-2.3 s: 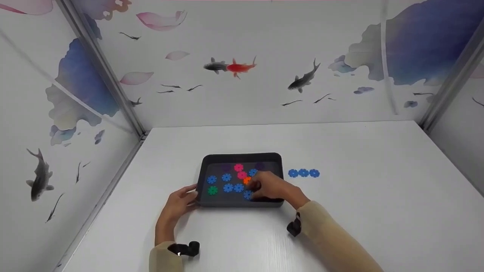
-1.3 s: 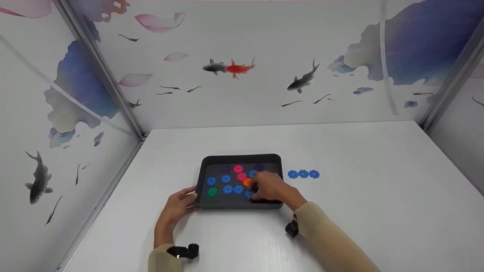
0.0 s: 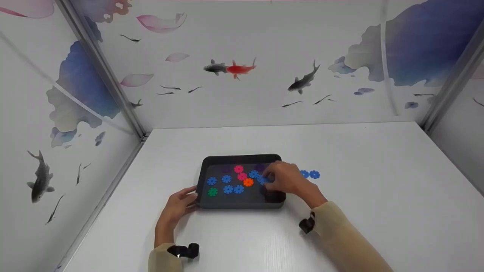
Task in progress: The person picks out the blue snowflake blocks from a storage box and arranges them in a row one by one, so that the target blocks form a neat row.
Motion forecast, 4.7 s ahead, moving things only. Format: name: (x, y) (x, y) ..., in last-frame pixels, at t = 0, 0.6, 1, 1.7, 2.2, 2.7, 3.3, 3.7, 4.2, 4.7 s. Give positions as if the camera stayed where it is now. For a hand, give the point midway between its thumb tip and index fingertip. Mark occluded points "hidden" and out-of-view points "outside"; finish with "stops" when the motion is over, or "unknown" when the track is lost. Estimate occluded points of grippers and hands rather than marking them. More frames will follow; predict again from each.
blue snowflake block: (262, 181) (285, 170) (299, 165) (320, 167) (326, 171) stops
right hand: (267, 182) (288, 173) (302, 169) (324, 170) (328, 174) (329, 177) (327, 176) (323, 168) (304, 164) (288, 170)

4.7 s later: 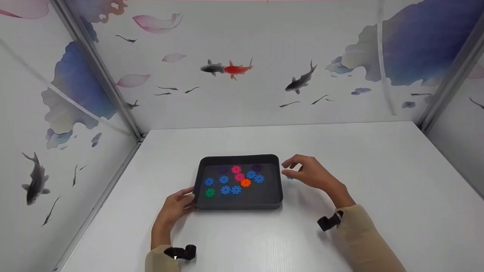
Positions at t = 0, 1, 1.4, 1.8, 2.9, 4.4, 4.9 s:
blue snowflake block: (259, 178) (259, 178) (259, 178) (259, 178) (260, 178) (264, 171) (280, 167)
right hand: (285, 170) (265, 175) (263, 176) (262, 177) (263, 180) (268, 173) (284, 169)

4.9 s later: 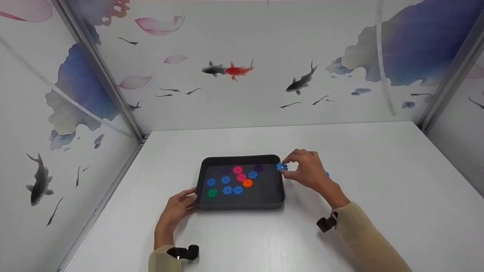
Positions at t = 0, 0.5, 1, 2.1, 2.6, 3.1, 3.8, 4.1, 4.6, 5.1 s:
blue snowflake block: (282, 167) (303, 161) (319, 160) (335, 169) (335, 173) stops
right hand: (285, 169) (307, 163) (323, 163) (337, 171) (338, 174) (338, 175) (337, 175) (336, 175) (330, 164) (311, 159)

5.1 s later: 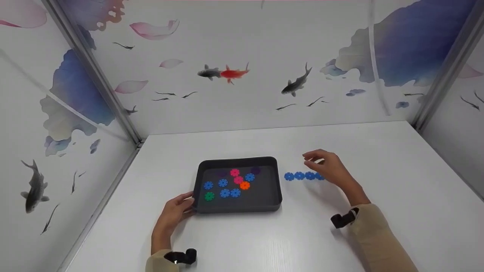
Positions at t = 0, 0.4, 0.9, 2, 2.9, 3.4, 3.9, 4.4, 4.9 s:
right hand: (307, 160) (291, 165) (273, 173) (253, 179) (253, 177) (252, 178) (252, 179) (253, 175) (260, 172)

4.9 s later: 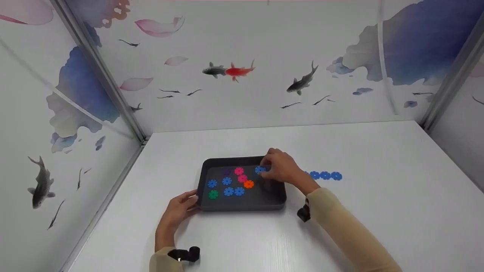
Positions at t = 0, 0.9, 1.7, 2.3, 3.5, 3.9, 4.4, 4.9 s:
blue snowflake block: (260, 170) (291, 170) (330, 164) (349, 167) (349, 176) stops
right hand: (264, 171) (294, 173) (334, 168) (352, 170) (352, 178) (351, 177) (340, 163) (315, 168)

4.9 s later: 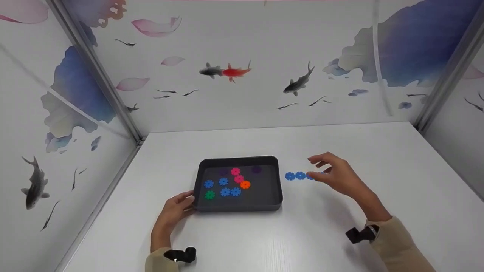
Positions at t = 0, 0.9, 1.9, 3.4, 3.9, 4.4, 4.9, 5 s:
right hand: (311, 168) (270, 194) (244, 189) (239, 193) (238, 195) (237, 194) (240, 189) (242, 189)

